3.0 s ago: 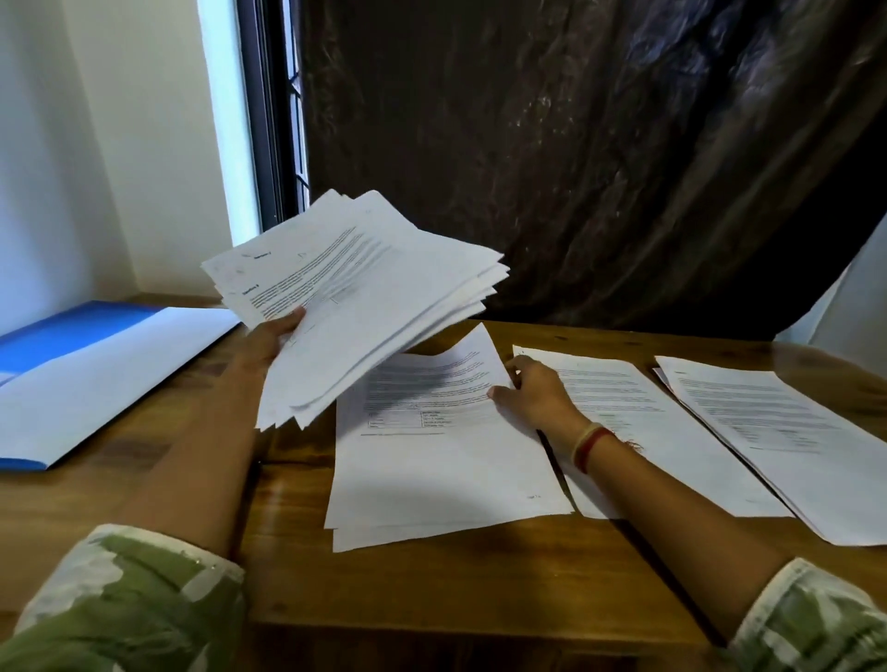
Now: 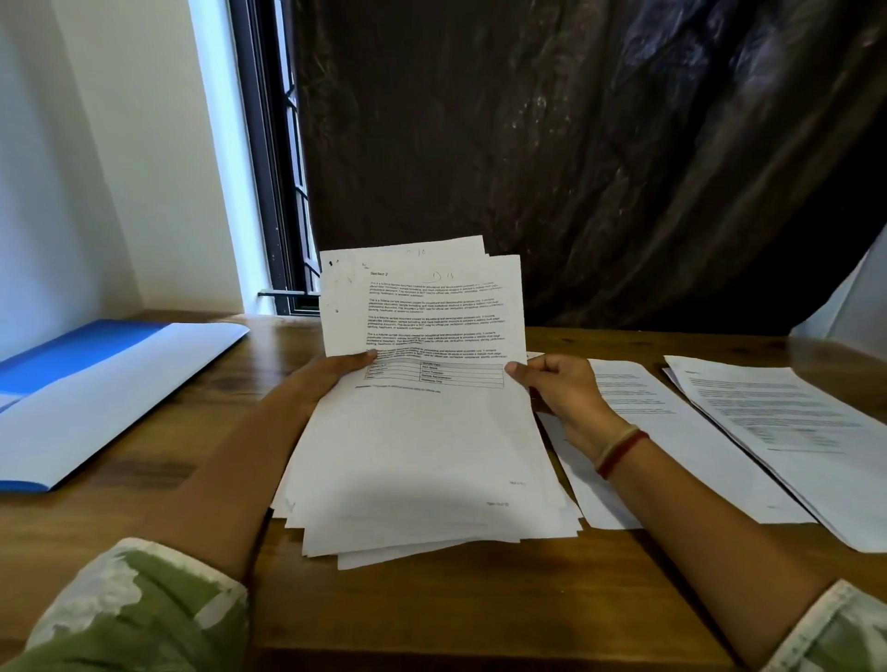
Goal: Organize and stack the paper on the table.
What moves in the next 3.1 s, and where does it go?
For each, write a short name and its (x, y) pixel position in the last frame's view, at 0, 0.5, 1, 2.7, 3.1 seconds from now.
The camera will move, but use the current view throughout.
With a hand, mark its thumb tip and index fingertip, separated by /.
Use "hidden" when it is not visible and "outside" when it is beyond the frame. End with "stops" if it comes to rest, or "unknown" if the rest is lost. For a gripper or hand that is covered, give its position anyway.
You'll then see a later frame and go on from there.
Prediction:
stack of printed papers: (413, 395) (378, 354) (346, 316) hidden (346, 310)
printed paper sheet: (432, 395) (566, 308) (447, 418) (439, 436) hidden
printed paper sheet: hidden hidden hidden (501, 341) (435, 427)
right hand: (505, 366)/(515, 377) (599, 356)/(591, 363) (507, 392)/(509, 387) (550, 366)/(541, 370) (503, 390)/(512, 383)

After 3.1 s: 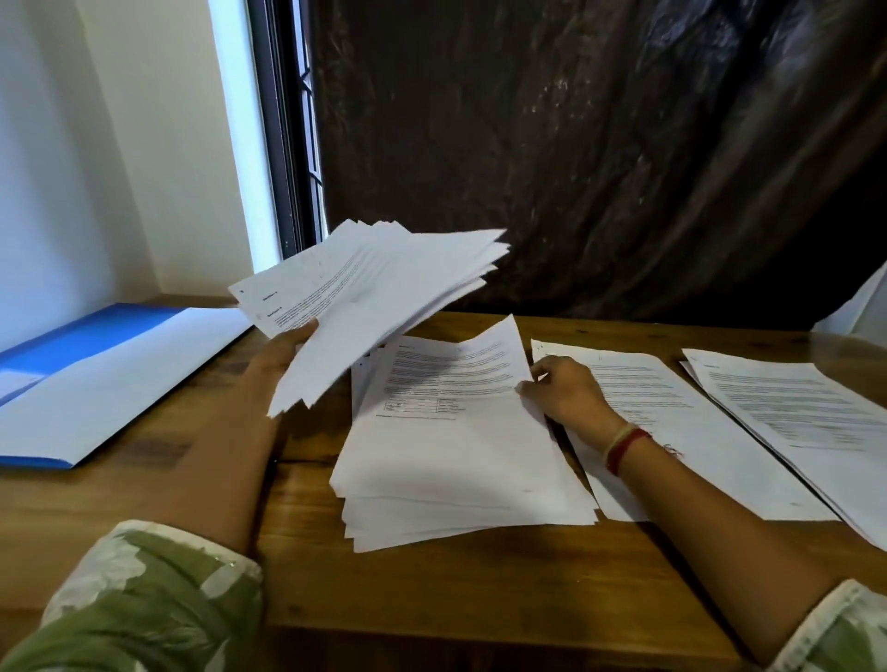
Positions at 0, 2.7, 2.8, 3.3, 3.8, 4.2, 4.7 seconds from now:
stack of printed papers: (360, 298) hidden hidden hidden (238, 277) (245, 289) (344, 339)
printed paper sheet: (450, 416) (453, 438) stops
printed paper sheet: hidden (531, 310) (471, 327) (275, 426) (257, 447) (188, 437) (188, 437)
right hand: (518, 380)/(527, 374) (595, 339)/(582, 336) (547, 337)/(532, 338) (365, 379)/(356, 381) (321, 395)/(331, 380) (320, 423)/(335, 384) (478, 315)/(463, 334)

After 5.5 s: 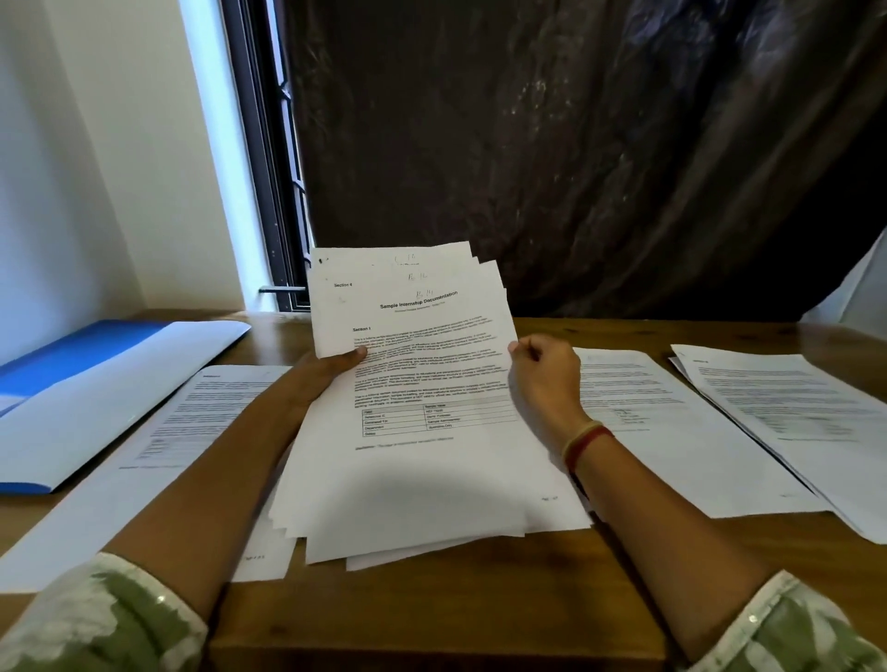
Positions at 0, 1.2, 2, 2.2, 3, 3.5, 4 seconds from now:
stack of printed papers: (409, 395) (403, 396) (399, 390) (389, 396) (408, 397) (412, 394) (389, 400)
printed paper sheet: (423, 409) (638, 424) (694, 441) (694, 441) hidden hidden hidden
printed paper sheet: hidden (420, 412) (445, 412) (505, 372) (648, 437) stops
printed paper sheet: hidden hidden hidden hidden (411, 399) (422, 389) (508, 338)
right hand: (516, 341)/(511, 367) (676, 382)/(711, 361) (505, 343)/(512, 371) (574, 339)/(563, 340) (626, 337)/(642, 324) (490, 363)/(516, 366) (583, 326)/(568, 330)

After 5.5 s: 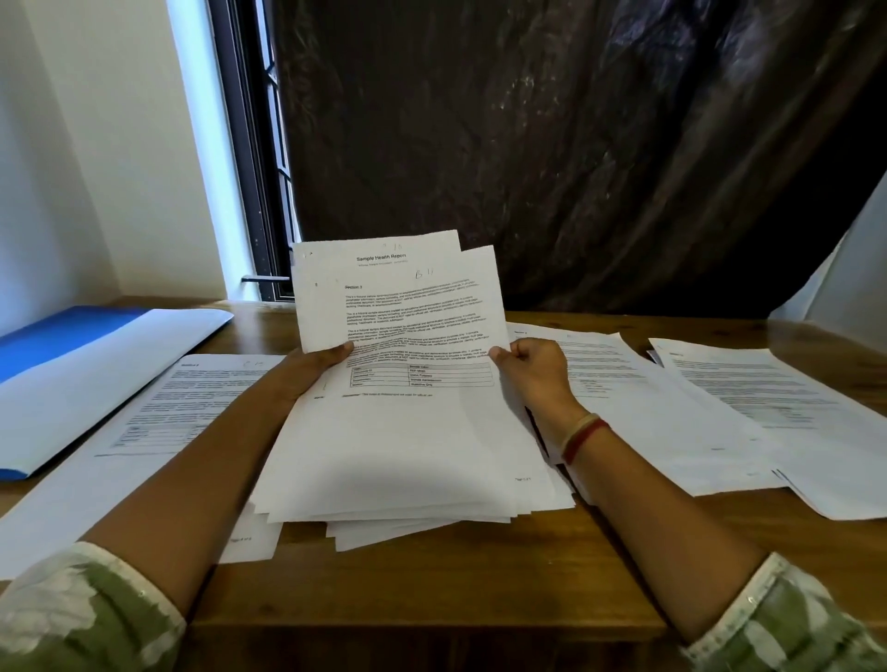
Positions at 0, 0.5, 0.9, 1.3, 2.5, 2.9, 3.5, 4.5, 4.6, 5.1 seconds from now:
stack of printed papers: (385, 385) (389, 382) (392, 387) (394, 383) (373, 390) (424, 329) (568, 376) (448, 362) (454, 359) (579, 347)
printed paper sheet: (423, 385) (619, 407) (631, 418) stops
printed paper sheet: hidden (396, 396) (397, 397) (400, 392) (501, 348) (633, 266) (800, 393) (852, 432) stops
printed paper sheet: hidden hidden hidden hidden hidden (433, 340) (571, 386) (494, 372) (523, 369) (789, 329)
left hand: (355, 345)/(356, 332) (352, 343)/(352, 333) (354, 347)/(355, 337) (355, 345)/(357, 329) (361, 338)/(363, 320) (377, 290)/(371, 282) (539, 334)/(523, 321) (421, 329)/(422, 315) (435, 326)/(432, 311) (545, 314)/(534, 302)
right hand: (491, 349)/(499, 370) (657, 365)/(674, 357) (646, 363)/(677, 347) (464, 363)/(488, 357) (573, 342)/(556, 340) (661, 330)/(652, 324) (860, 385)/(826, 339) (555, 328)/(555, 343) (581, 320)/(569, 336) (846, 297)/(848, 316)

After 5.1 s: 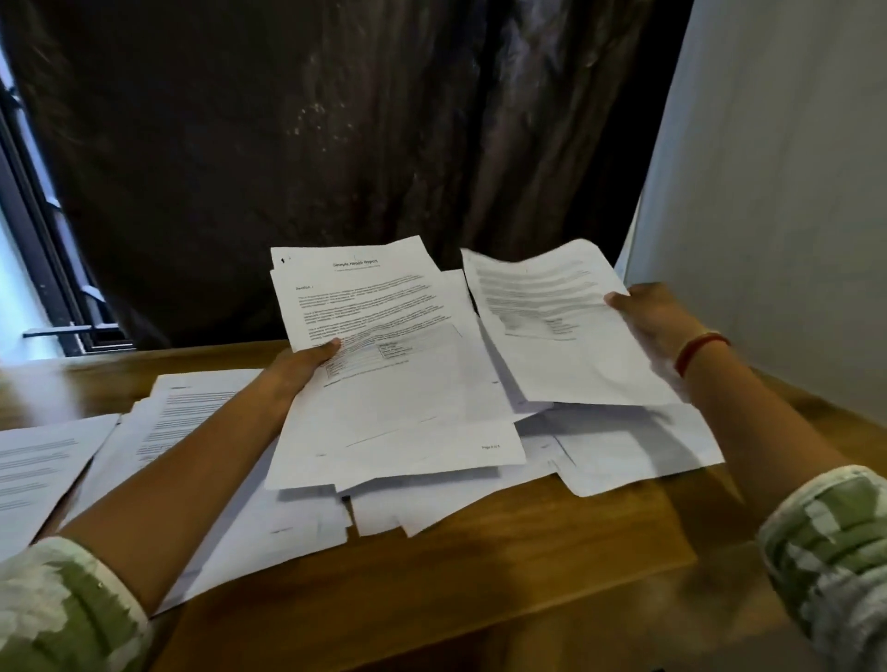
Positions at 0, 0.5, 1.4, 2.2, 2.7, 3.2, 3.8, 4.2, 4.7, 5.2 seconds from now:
stack of printed papers: (388, 367) (420, 386) (318, 409) (170, 464) outside outside (184, 393) (240, 428) outside outside
printed paper sheet: (568, 326) (669, 320) (498, 410) stops
printed paper sheet: hidden (415, 370) (330, 384) (287, 346) (195, 301) outside outside stops
printed paper sheet: hidden hidden hidden hidden hidden hidden hidden (150, 428) (189, 351) outside
left hand: (344, 340)/(341, 328) (381, 357)/(373, 341) (263, 372)/(262, 357) (134, 405)/(150, 385) unknown
right hand: (602, 293)/(609, 309) (687, 321)/(696, 337) (381, 359)/(408, 345) (366, 314)/(372, 286) (262, 375)/(237, 367) (22, 510)/(58, 473) (313, 332)/(301, 357) (322, 387)/(340, 385) (334, 354)/(338, 352) (118, 426)/(139, 384)

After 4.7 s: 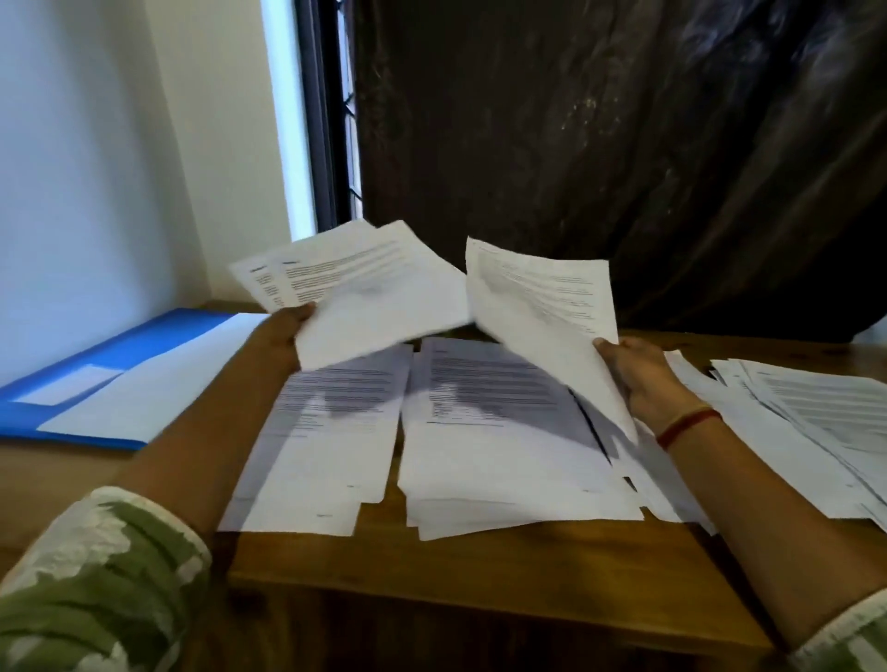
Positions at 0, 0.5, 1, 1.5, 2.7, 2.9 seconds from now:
stack of printed papers: (360, 288) (185, 272) (274, 288) (461, 374) (217, 264) (190, 282)
printed paper sheet: (552, 316) (323, 381) (278, 422) (278, 422) (278, 422) hidden
printed paper sheet: hidden hidden hidden (476, 381) (410, 351) (326, 394)
left hand: (319, 306)/(325, 295) (151, 312)/(145, 305) (235, 317)/(244, 309) (424, 334)/(430, 321) (192, 299)/(207, 293) (183, 302)/(194, 302)
right hand: (593, 340)/(589, 339) (417, 368)/(428, 339) (418, 360)/(434, 348) (561, 334)/(550, 354) (487, 348)/(463, 339) (406, 376)/(396, 373)

